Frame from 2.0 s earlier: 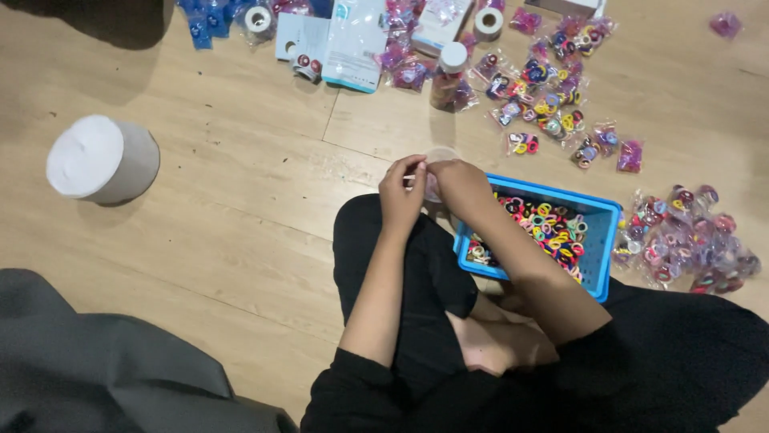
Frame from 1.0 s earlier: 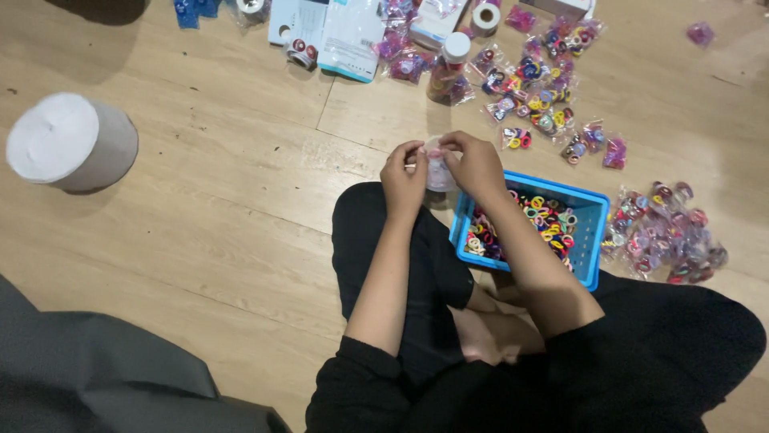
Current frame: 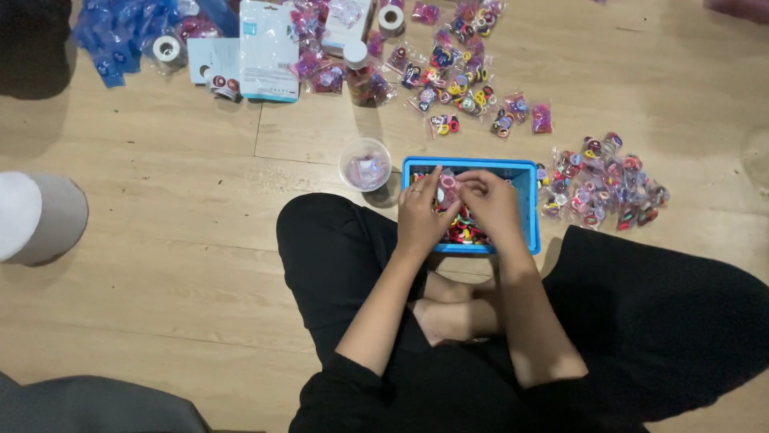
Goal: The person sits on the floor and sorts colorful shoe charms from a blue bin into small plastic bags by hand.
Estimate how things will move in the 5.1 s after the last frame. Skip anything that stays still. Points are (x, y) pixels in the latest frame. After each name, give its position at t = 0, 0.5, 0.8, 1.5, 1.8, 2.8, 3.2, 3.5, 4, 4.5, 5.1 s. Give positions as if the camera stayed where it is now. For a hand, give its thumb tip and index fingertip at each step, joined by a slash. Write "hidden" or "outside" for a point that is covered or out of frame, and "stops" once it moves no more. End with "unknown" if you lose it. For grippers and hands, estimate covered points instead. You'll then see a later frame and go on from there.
small clear zip bag: (447, 186) (457, 221) (455, 224) (446, 221) (443, 216) (438, 210) stops
left hand: (459, 202)/(441, 166) (465, 228)/(463, 198) (463, 229)/(465, 200) (452, 222)/(451, 201) (448, 219)/(446, 195) (440, 217)/(441, 196) (440, 212)/(442, 197) (444, 218)/(441, 193) (441, 216)/(438, 193) (441, 212)/(439, 193) (436, 211)/(436, 189)
right hand: (461, 191)/(455, 177) (461, 219)/(457, 211) (464, 216)/(461, 213) (449, 214)/(446, 208) (448, 211)/(447, 204) (437, 217)/(440, 206) (438, 212)/(440, 206) (437, 212)/(440, 206) (442, 210)/(450, 202) (438, 208)/(447, 186) (436, 209)/(442, 197)

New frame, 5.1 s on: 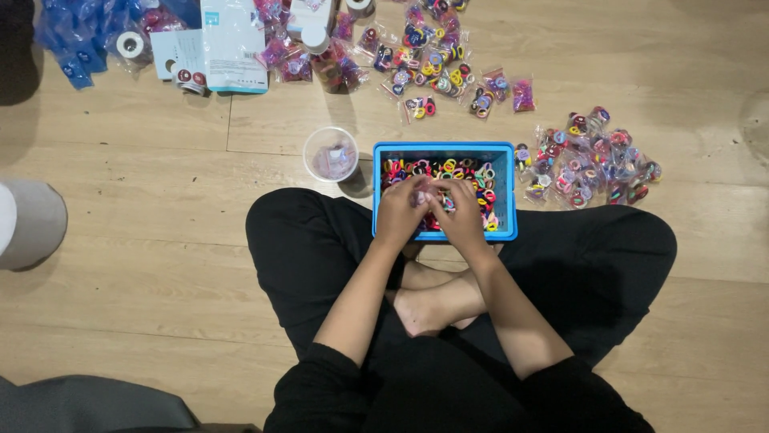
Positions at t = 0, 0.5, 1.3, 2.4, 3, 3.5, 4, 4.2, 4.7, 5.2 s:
small clear zip bag: (424, 196) (421, 201) (419, 204) (440, 195) (428, 200) (412, 188) (415, 187) (417, 194) stops
red elastic ring: hidden hidden hidden hidden hidden hidden hidden (440, 202) (448, 184) (430, 188)
left hand: (427, 199)/(426, 177) (432, 206)/(429, 182) (430, 204)/(428, 185) (433, 219)/(428, 185) (436, 215)/(435, 185) (421, 193)/(414, 173) (422, 195)/(417, 170) (429, 201)/(422, 177) (425, 200)/(420, 177) (426, 208)/(426, 179)
right hand: (425, 197)/(430, 184) (429, 197)/(426, 196) (424, 201)/(420, 197) (444, 185)/(444, 182) (433, 194)/(427, 201) (434, 194)/(434, 189) (437, 208)/(442, 205) (440, 205)/(442, 201) (446, 183)/(451, 179) (431, 192)/(439, 184)

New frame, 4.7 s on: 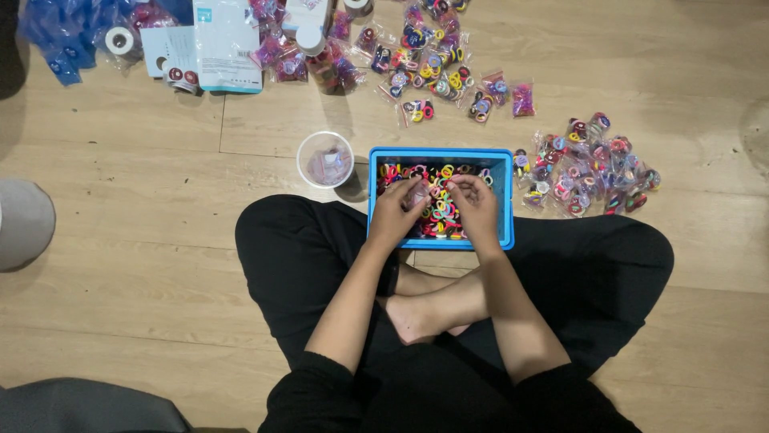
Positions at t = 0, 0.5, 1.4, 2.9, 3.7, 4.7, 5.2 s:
red elastic ring: (451, 185) (433, 190) hidden hidden hidden hidden hidden
right hand: (449, 185)/(454, 181) (434, 193)/(442, 185) (430, 195)/(434, 189) (440, 198)/(447, 189) (437, 196)/(446, 191) (432, 196)/(423, 200) (420, 210)/(419, 206)

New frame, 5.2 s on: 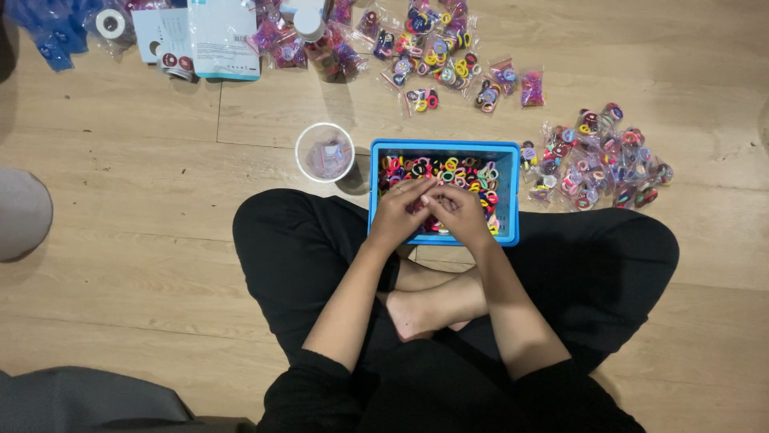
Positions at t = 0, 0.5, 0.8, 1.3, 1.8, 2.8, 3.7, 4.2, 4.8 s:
mint green elastic ring: hidden hidden hidden (452, 209) (445, 193) (433, 196) (431, 195) (428, 193) (425, 193)
left hand: (432, 201)/(439, 178) (429, 199)/(430, 176) (428, 195)/(424, 175) (434, 199)/(423, 167) (436, 204)/(430, 177) (441, 216)/(438, 171) (437, 209)/(413, 159) (433, 208)/(417, 164) (433, 204)/(419, 163)
right hand: (426, 201)/(425, 197) (427, 189)/(428, 187) (436, 185)/(434, 178) (445, 221)/(445, 208) (447, 195)/(449, 188) (444, 202)/(444, 192) (438, 194)/(440, 185) (436, 197)/(443, 191) (432, 194)/(434, 183)

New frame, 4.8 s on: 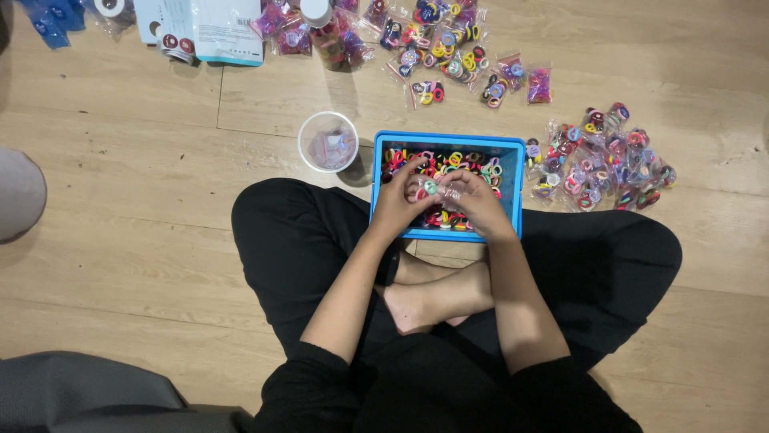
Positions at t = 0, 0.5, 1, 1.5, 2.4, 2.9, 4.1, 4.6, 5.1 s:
small clear zip bag: (436, 190) (435, 188) (432, 192) (412, 173) (404, 173) (423, 187) (429, 190) (432, 192) (434, 196)
mint green elastic ring: (430, 188) (433, 186) (424, 179) (414, 172) (403, 177) (426, 187) hidden hidden hidden
pink elastic ring: hidden hidden hidden hidden hidden (452, 197) (438, 186) stops
left hand: (438, 199)/(426, 157) (444, 208)/(441, 163) (441, 210)/(445, 179) (432, 185)/(411, 153) (424, 182)/(406, 150) (443, 204)/(438, 168) (440, 209)/(441, 173) (440, 210)/(442, 174) (441, 214)/(444, 180)
right hand: (438, 189)/(440, 178) (443, 187)/(443, 173) (435, 189)/(441, 178) (468, 166)/(473, 163) (455, 203)/(458, 198) (453, 201)/(458, 195) (441, 188)/(443, 182) (440, 189)/(447, 179) (435, 193)/(446, 179)

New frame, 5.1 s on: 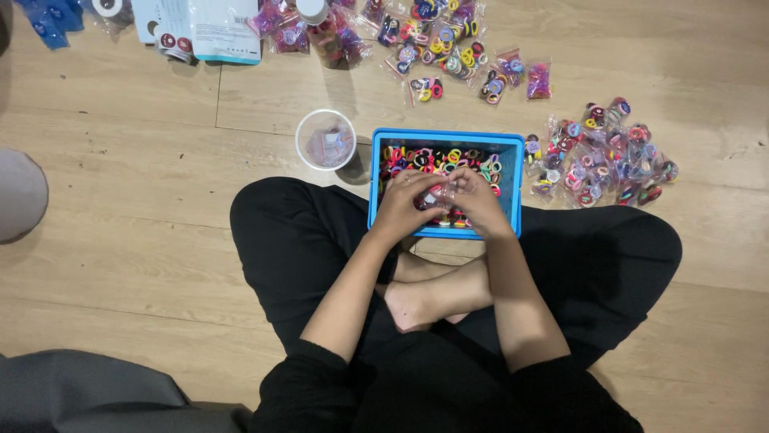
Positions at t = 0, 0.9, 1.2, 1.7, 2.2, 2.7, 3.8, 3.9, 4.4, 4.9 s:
small clear zip bag: (436, 196) (431, 193) (424, 187) (426, 188) (425, 188) (425, 188) (435, 197) stops
right hand: (437, 193)/(448, 178) (439, 193)/(446, 177) (467, 172)/(477, 156) (465, 172)/(476, 159) (474, 167)/(478, 155) (455, 179)/(456, 166) (440, 199)/(451, 189) (438, 200)/(449, 188) (441, 198)/(441, 182) (440, 210)/(435, 192)

